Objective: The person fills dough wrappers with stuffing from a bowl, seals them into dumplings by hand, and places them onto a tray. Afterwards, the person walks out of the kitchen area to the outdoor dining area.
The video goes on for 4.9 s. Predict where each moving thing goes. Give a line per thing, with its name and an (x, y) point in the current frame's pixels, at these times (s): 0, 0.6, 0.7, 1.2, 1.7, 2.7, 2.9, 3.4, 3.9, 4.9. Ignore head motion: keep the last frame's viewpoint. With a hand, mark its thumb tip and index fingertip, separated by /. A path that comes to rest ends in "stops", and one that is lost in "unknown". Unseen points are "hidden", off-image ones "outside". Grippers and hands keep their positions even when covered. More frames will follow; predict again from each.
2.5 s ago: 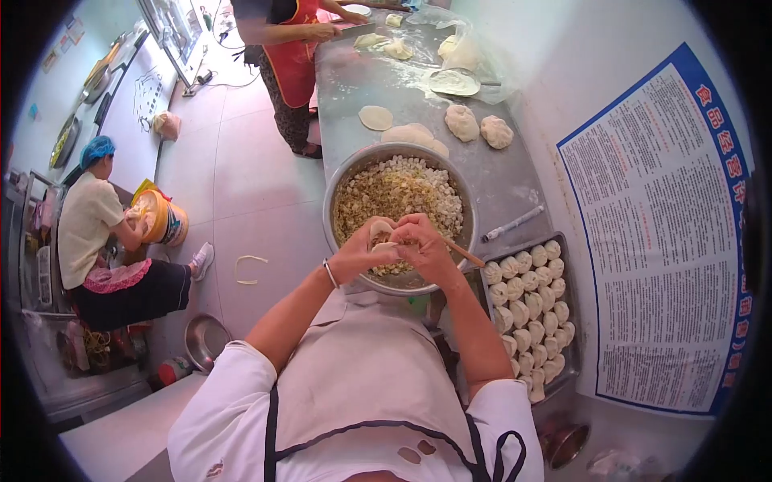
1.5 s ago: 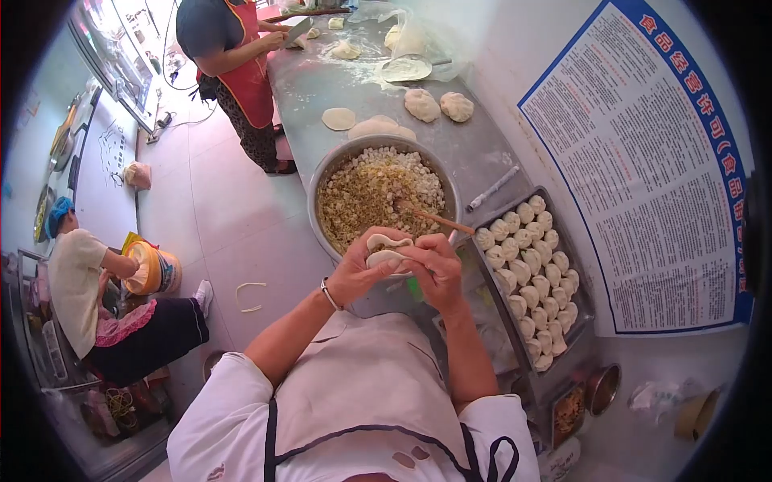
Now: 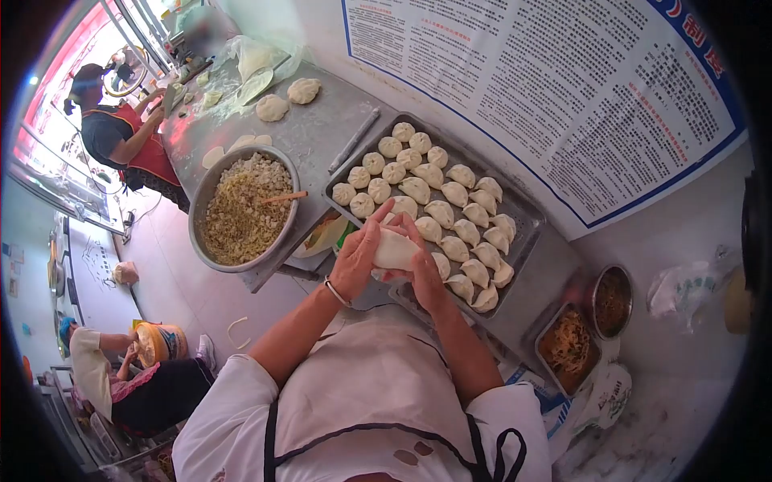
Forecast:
wooden-handled spoon: (281, 198) (281, 198) (281, 198) (281, 198) (281, 198) (281, 198) (281, 198) (281, 198) (281, 198) (242, 230)
dough wrapper / dumpling: (393, 248) (428, 259) (430, 257) (515, 206) (509, 206) hidden hidden hidden hidden hidden
dough wrapper / dumpling: (224, 151) (224, 151) (224, 151) (224, 151) (224, 151) (224, 151) (224, 151) (224, 147) (180, 169) (159, 255)
left hand: (373, 222)/(402, 227) (423, 237)/(426, 236) (427, 236)/(430, 235) (370, 233)/(376, 227) (304, 249)/(314, 246) (206, 224)/(213, 221) (207, 220)/(212, 217) (210, 216)/(215, 214) (179, 197)/(195, 185) (154, 261)/(160, 247)
right hand: (420, 246)/(398, 224) (431, 248)/(428, 241) (435, 249)/(436, 233) (513, 208)/(519, 197) (510, 206)/(517, 193) (234, 144)/(228, 138) (228, 154)/(221, 153) (225, 156)/(223, 158) (191, 159)/(189, 161) (246, 224)/(228, 225)

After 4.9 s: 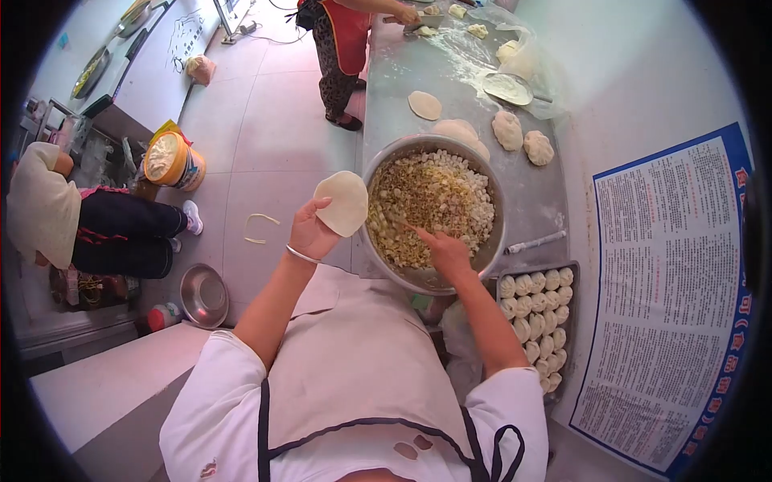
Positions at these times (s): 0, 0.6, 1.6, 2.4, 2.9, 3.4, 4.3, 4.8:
wooden-handled spoon: (415, 229) (408, 250) (441, 219) (419, 225) (460, 230) (463, 236) (469, 246) (469, 246)
dough wrapper / dumpling: (341, 202) (345, 213) (398, 194) (415, 196) (422, 208) (423, 227) (423, 280) (450, 339)
left hand: (326, 199)/(342, 182) (334, 199)/(346, 195) (375, 174)/(395, 174) (394, 178)/(412, 178) (404, 183)/(418, 184) (432, 247)/(433, 219) (422, 278)/(429, 252) (456, 324)/(478, 287)
right hand: (439, 248)/(421, 228) (417, 259)/(409, 246) (463, 253)/(458, 232) (441, 256)/(440, 237) (466, 256)/(464, 239) (431, 232)/(432, 221) (440, 269)/(451, 254) (460, 313)/(466, 304)

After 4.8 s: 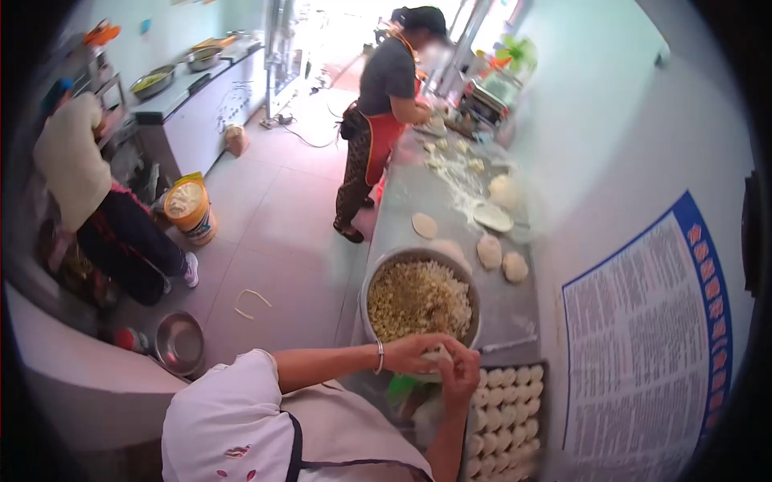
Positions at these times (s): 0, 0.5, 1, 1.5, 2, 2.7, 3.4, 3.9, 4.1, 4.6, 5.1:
dough wrapper / dumpling: (439, 355) (467, 413) (501, 443) (496, 476) outside outside hidden hidden hidden hidden hidden
dough wrapper / dumpling: hidden hidden hidden hidden hidden hidden hidden (450, 250) (450, 250) (450, 250) (468, 246)
left hand: (439, 370)/(458, 341) (480, 407)/(488, 392) (508, 430)/(509, 435) (508, 463)/(505, 462) (505, 465)/(507, 458) (475, 443)/(477, 439) (454, 420)/(457, 415) (415, 352)/(419, 349) (415, 340)/(419, 340) (427, 313)/(428, 313) (423, 307)/(424, 307)
right hand: (443, 358)/(448, 350) (480, 401)/(475, 393) (510, 448)/(509, 431) (507, 473)/(509, 466) outside outside (514, 473)/(519, 472) (514, 382)/(517, 380) (511, 332)/(513, 329) (453, 257)/(453, 246) (475, 242)/(469, 237)

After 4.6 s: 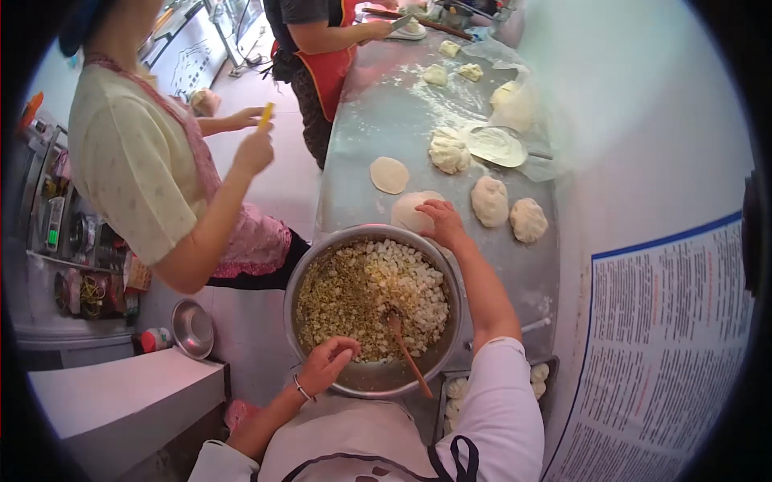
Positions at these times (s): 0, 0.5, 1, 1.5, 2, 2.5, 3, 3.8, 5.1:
wooden-handled spoon: (408, 355) (408, 355) (408, 355) (362, 303) (356, 305) (339, 344) (354, 329) (399, 357) hidden
dough wrapper / dumpling: (422, 208) (450, 205) (343, 306) (271, 307) (252, 322) (263, 313) (331, 307) (319, 303) (299, 355)
left hand: (349, 351)/(356, 347) (348, 339)/(355, 334) (338, 294)/(349, 288) (255, 302)/(269, 289) (241, 316)/(254, 305) (244, 302)/(256, 294) (311, 291)/(334, 289) (297, 286)/(318, 283) (303, 373)/(299, 339)
right hand: (422, 228)/(421, 212) (460, 197)/(451, 190) (417, 343)/(420, 334) (375, 342)/(369, 320) (373, 350)/(361, 327) (338, 358)/(337, 347) (357, 370)/(358, 352) (412, 391)/(402, 373) (313, 377)/(337, 346)

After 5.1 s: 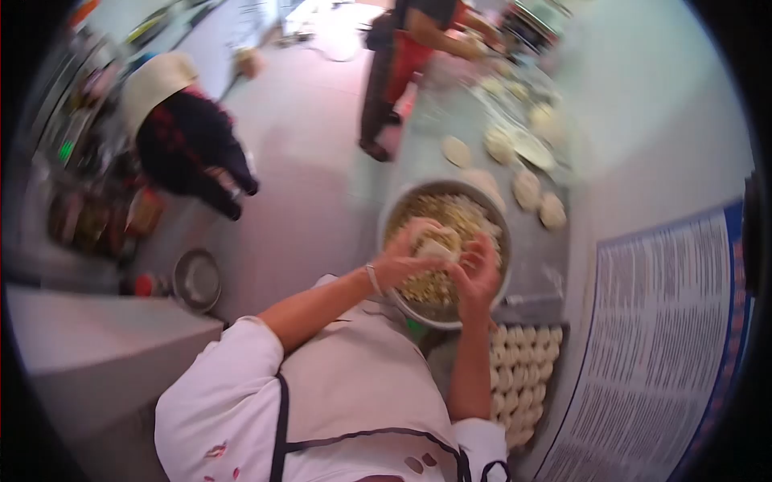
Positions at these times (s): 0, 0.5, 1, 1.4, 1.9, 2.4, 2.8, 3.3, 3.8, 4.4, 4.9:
dough wrapper / dumpling: (435, 246) (452, 256) (446, 280) (448, 317) (529, 413) (552, 457) (537, 466) (521, 468) (527, 456) (533, 450) (533, 450)
left hand: (441, 260)/(439, 229) (444, 267)/(450, 244) (434, 288)/(448, 272) (448, 304)/(466, 284) (508, 395)/(525, 373) (535, 418)/(535, 423) (527, 436)/(522, 433) (520, 450)/(532, 432) (490, 400)/(499, 385) (460, 349)/(468, 341) (443, 289)/(447, 285)
right hand: (452, 262)/(474, 236) (461, 269)/(463, 263) (444, 288)/(452, 276) (461, 303)/(472, 290) (509, 380)/(508, 376) (531, 439)/(537, 420) (523, 444)/(523, 438) (507, 456)/(513, 444) (520, 450)/(524, 452) (523, 399)/(531, 395) (529, 263)/(533, 257)

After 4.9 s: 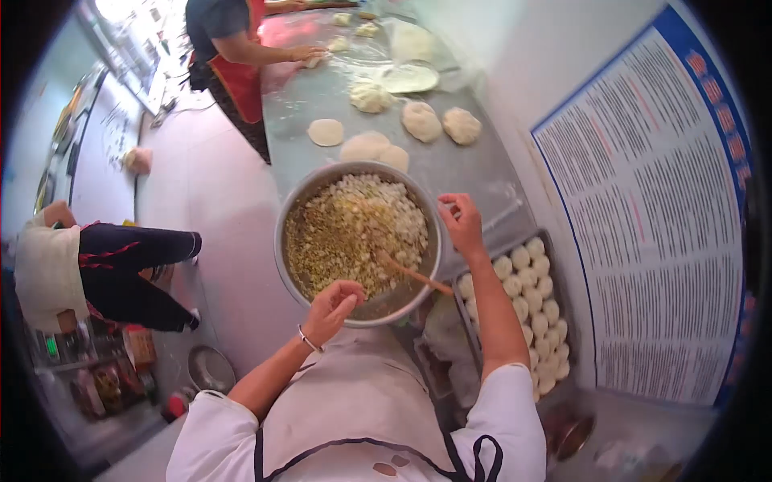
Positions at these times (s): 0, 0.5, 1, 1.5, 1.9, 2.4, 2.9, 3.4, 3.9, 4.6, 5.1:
wooden-handled spoon: (414, 274) (414, 274) (414, 274) (398, 263) (394, 267) (334, 265) (344, 286) (335, 268) (363, 262) (377, 269) hidden
dough wrapper / dumpling: (368, 147) (368, 147) (373, 116) (322, 253) (305, 260) (254, 288) (270, 283) (282, 254) (324, 247) (312, 244) (326, 263)
left hand: (353, 299)/(358, 290) (328, 279)/(330, 271) (329, 248)/(335, 245) (323, 240)/(332, 233) (287, 250)/(306, 243) (238, 290)/(245, 274) (251, 278)/(262, 267) (259, 247)/(270, 238) (300, 233)/(323, 226) (282, 236)/(303, 225) (303, 249)/(328, 247)
right hand: (441, 211)/(443, 201) (364, 158)/(360, 151) (386, 104)/(378, 103) (412, 271)/(418, 265) (414, 284)/(410, 273) (366, 273)/(345, 261) (355, 295)/(339, 282) (352, 288)/(345, 273) (388, 298)/(377, 277) (405, 287)/(390, 274) (332, 282)/(330, 272)

